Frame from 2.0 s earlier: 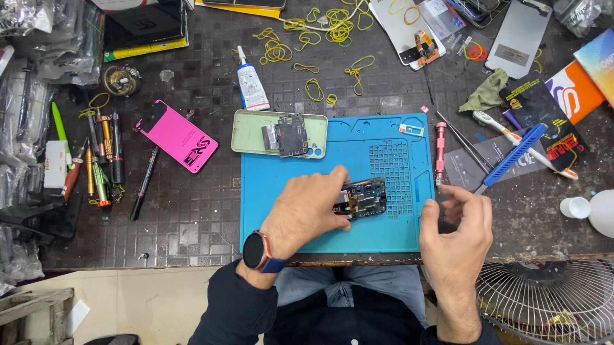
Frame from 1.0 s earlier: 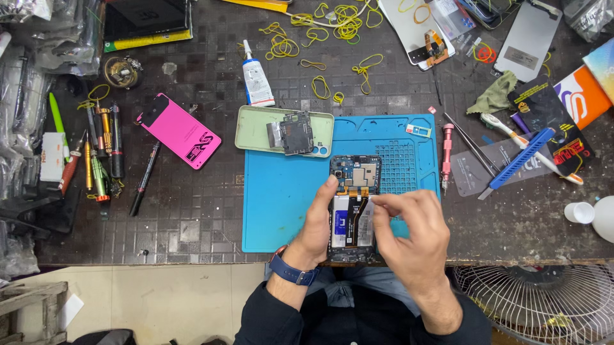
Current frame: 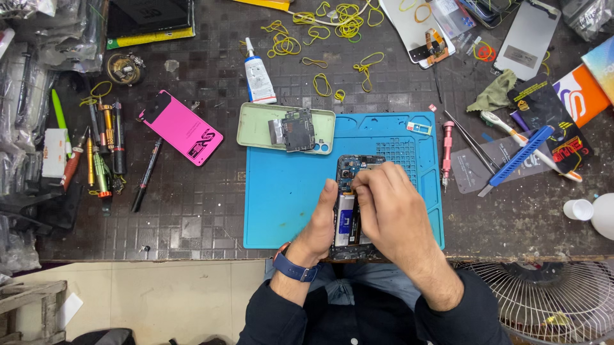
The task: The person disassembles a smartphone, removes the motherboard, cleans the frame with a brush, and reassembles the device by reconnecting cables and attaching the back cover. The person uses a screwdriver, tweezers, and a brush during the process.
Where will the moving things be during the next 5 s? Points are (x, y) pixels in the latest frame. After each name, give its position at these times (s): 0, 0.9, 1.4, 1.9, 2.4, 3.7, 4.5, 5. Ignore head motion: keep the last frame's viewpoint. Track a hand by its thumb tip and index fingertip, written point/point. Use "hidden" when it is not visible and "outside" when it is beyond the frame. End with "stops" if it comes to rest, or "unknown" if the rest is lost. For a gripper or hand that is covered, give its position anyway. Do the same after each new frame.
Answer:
opened smartphone body with exposed battery: (351, 207) (359, 207) (360, 200) (362, 204) (364, 208) stops
left hand: (329, 180)/(369, 184) (336, 191)/(376, 187) (338, 196)/(379, 192) (343, 191)/(375, 186) (347, 191)/(380, 187) (342, 186)/(369, 170) (362, 217)/(369, 173) (366, 214)/(370, 174)
right hand: (360, 187)/(361, 182) (350, 217)/(363, 202) (360, 210)/(365, 207) (360, 214)/(368, 200) (373, 202)/(376, 197) (371, 198)/(375, 191) (371, 197)/(377, 188) (373, 193)/(378, 184)

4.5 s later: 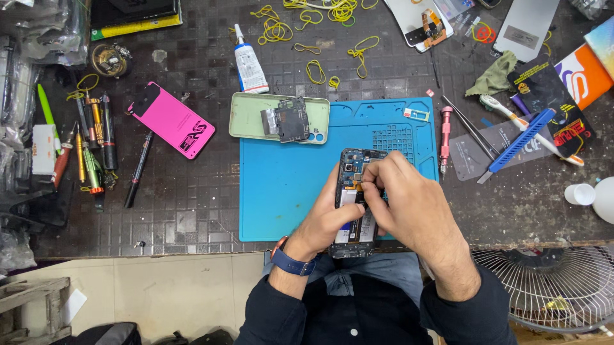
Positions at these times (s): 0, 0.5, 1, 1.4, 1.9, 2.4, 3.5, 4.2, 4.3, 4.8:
opened smartphone body with exposed battery: (357, 202) (358, 202) (358, 205) (360, 205) (361, 206) (362, 207) (368, 211) (420, 173) (423, 171) (411, 172)
left hand: (357, 208)/(365, 163) (362, 205)/(365, 164) (363, 205)/(369, 166) (363, 206)/(370, 166) (362, 207)/(371, 158) (363, 210)/(371, 159) (272, 166)/(352, 174) (266, 141)/(331, 131) (262, 138)/(328, 128) (244, 107)/(308, 88)
right hand: (366, 187)/(371, 178) (368, 183)/(372, 174) (366, 195)/(372, 186) (369, 189)/(376, 180) (368, 188)/(377, 163) (367, 187)/(371, 169) (406, 211)/(416, 219) (454, 179)/(474, 195) (456, 178)/(478, 193) (444, 181)/(461, 197)

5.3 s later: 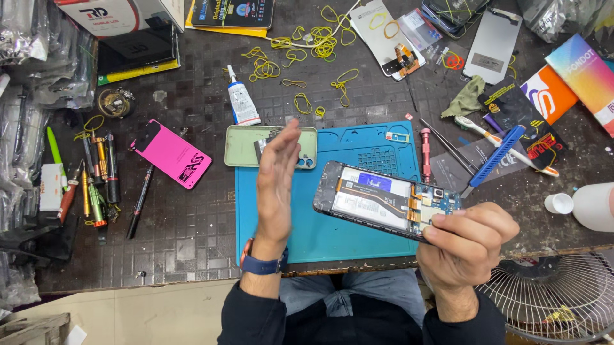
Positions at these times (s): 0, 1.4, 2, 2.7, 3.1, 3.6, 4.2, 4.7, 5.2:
opened smartphone body with exposed battery: (386, 202) (350, 265) (346, 239) (344, 238) (344, 237) (345, 234) (345, 233) (345, 231) (346, 238)
left hand: (265, 164)/(295, 132) (341, 309)/(322, 222) (348, 253)/(323, 196) (349, 246)/(322, 197) (346, 238)/(322, 196) (346, 234)/(322, 196) (349, 231)/(324, 196) (349, 232)/(325, 194) (349, 239)/(324, 197)
right hand: (426, 214)/(430, 230) (408, 309)/(409, 303) (366, 257)/(390, 236) (365, 255)/(376, 234) (363, 252)/(378, 229) (368, 251)/(382, 233) (370, 248)/(378, 236) (369, 254)/(379, 240) (372, 255)/(385, 222)

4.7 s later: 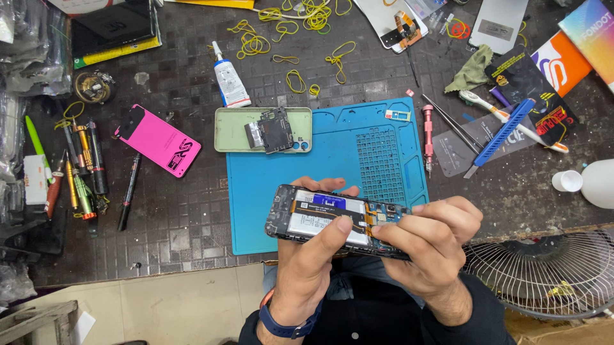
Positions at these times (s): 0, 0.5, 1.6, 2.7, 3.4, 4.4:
opened smartphone body with exposed battery: (342, 221) (342, 228) (339, 231) (337, 234) (337, 230) (366, 199)
left hand: (345, 223)/(319, 183) (345, 232)/(318, 186) (340, 238)/(314, 189) (341, 241)/(312, 194) (337, 239)/(305, 193) (293, 193)/(284, 173)
right hand: (367, 244)/(378, 230) (370, 243)/(384, 210) (354, 252)/(376, 218) (356, 249)/(369, 229) (395, 249)/(428, 201) (401, 180)/(393, 157)

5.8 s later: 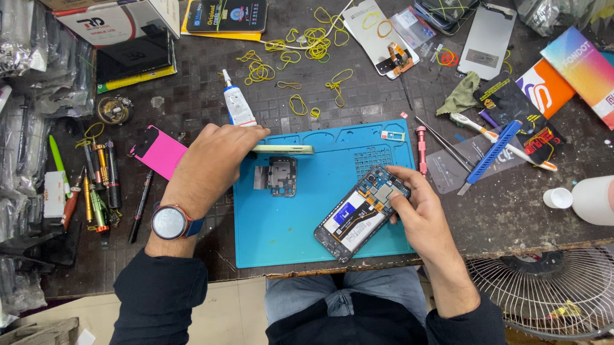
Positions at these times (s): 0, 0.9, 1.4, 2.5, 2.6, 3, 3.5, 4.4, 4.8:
opened smartphone body with exposed battery: (362, 213) (353, 200) (340, 195) (362, 216) stops
light green phone back cover: (269, 149) (250, 122) (262, 161) (286, 211) (302, 221) (359, 214) (357, 211) (352, 211) (354, 216)
left hand: (239, 150)/(265, 130) (243, 156)/(240, 130) (270, 194)/(265, 166) (304, 250)/(285, 212) (304, 264)/(288, 215) (323, 243)/(307, 191) (328, 222)/(331, 198) (338, 222)/(326, 207) (349, 223)/(341, 212)
right hand: (391, 195)/(387, 171) (377, 172)/(374, 154) (354, 156)/(333, 143) (335, 257)/(323, 243) (346, 252)/(344, 240) (406, 212)/(392, 201) (416, 227)/(441, 214) (376, 227)/(373, 227) (381, 234)/(373, 234)

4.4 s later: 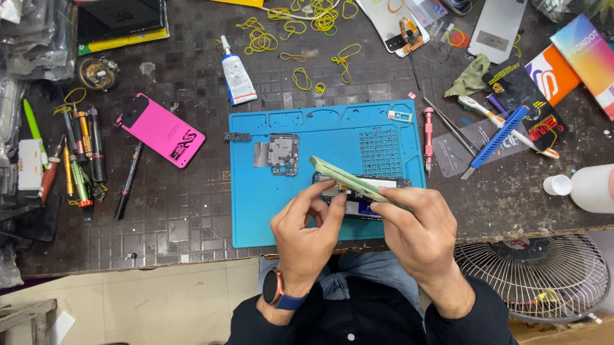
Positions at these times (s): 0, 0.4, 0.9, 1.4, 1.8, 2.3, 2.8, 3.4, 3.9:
light green phone back cover: (361, 186) (362, 191) (362, 197) (361, 202) (360, 205) (366, 197) (371, 194) (376, 192) (376, 192)
left hand: (344, 198)/(332, 183) (355, 199)/(348, 188) (351, 211)/(348, 207) (349, 216)/(345, 212) (349, 220)/(342, 216) (346, 218)/(339, 216) (345, 217)/(340, 213) (336, 230)/(333, 217) (343, 235)/(344, 207)
right hand: (382, 205)/(381, 203) (387, 212)/(380, 211) (379, 216)/(370, 207) (360, 218)/(362, 210) (364, 231)/(359, 221) (365, 230)/(355, 214) (362, 225)/(351, 207) stops

